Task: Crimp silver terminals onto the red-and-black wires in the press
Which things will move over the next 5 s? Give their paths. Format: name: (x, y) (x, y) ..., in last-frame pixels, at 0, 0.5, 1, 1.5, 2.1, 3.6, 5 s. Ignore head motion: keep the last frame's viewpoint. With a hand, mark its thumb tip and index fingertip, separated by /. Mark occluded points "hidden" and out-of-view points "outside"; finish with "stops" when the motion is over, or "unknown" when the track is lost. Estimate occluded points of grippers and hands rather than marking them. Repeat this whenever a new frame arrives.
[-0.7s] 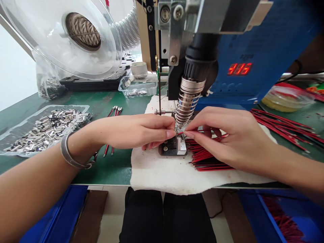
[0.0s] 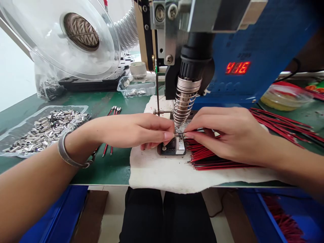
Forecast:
left hand: (175, 137)/(163, 148) (175, 137)/(161, 148) (175, 137)/(162, 148) (176, 137)/(163, 148) (168, 118)/(147, 126) (166, 115)/(147, 120) (166, 116)/(145, 121)

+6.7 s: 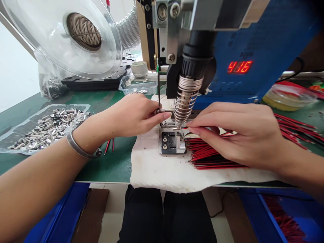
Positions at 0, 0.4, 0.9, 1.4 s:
red-and-black wire: (197, 127) (197, 127) (199, 131) (217, 145)
small silver terminal: (178, 128) (178, 129) (177, 132) (195, 134)
left hand: (167, 115)/(147, 119) (167, 116)/(147, 120) (167, 115)/(148, 123) (188, 174)/(192, 182)
right hand: (197, 127)/(189, 134) (195, 127)/(188, 133) (195, 130)/(191, 137) (208, 146)/(219, 155)

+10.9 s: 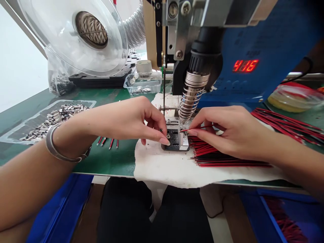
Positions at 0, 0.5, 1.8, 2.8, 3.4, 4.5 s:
left hand: (166, 141)/(160, 145) (170, 144)/(156, 149) (177, 133)/(148, 141) (178, 129)/(166, 137) (180, 131)/(163, 138) (178, 128)/(169, 141)

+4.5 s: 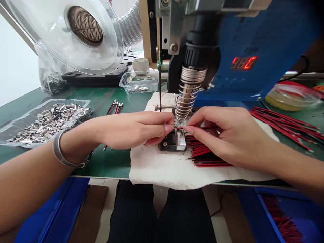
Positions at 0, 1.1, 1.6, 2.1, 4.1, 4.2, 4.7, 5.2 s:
left hand: (175, 128)/(166, 142) (175, 129)/(165, 140) (175, 130)/(164, 139) (176, 129)/(163, 139) (193, 241)/(134, 221) (182, 183)/(136, 180) (175, 137)/(145, 141) (174, 135)/(145, 138)
right hand: (188, 127)/(190, 133) (188, 128)/(190, 133) (188, 129)/(190, 133) (187, 129)/(190, 133) (192, 128)/(186, 134) stops

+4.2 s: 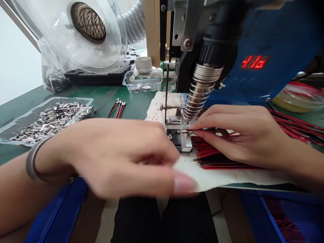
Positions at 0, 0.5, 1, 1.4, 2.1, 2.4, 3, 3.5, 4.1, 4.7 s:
left hand: (191, 187)/(142, 183) (181, 138)/(150, 141) (179, 136)/(150, 139) (177, 118)/(141, 124) (176, 115)/(152, 114) (177, 118)/(154, 115) (177, 119)/(155, 118) (174, 118)/(154, 116) (175, 118)/(154, 116) (172, 114)/(148, 119)

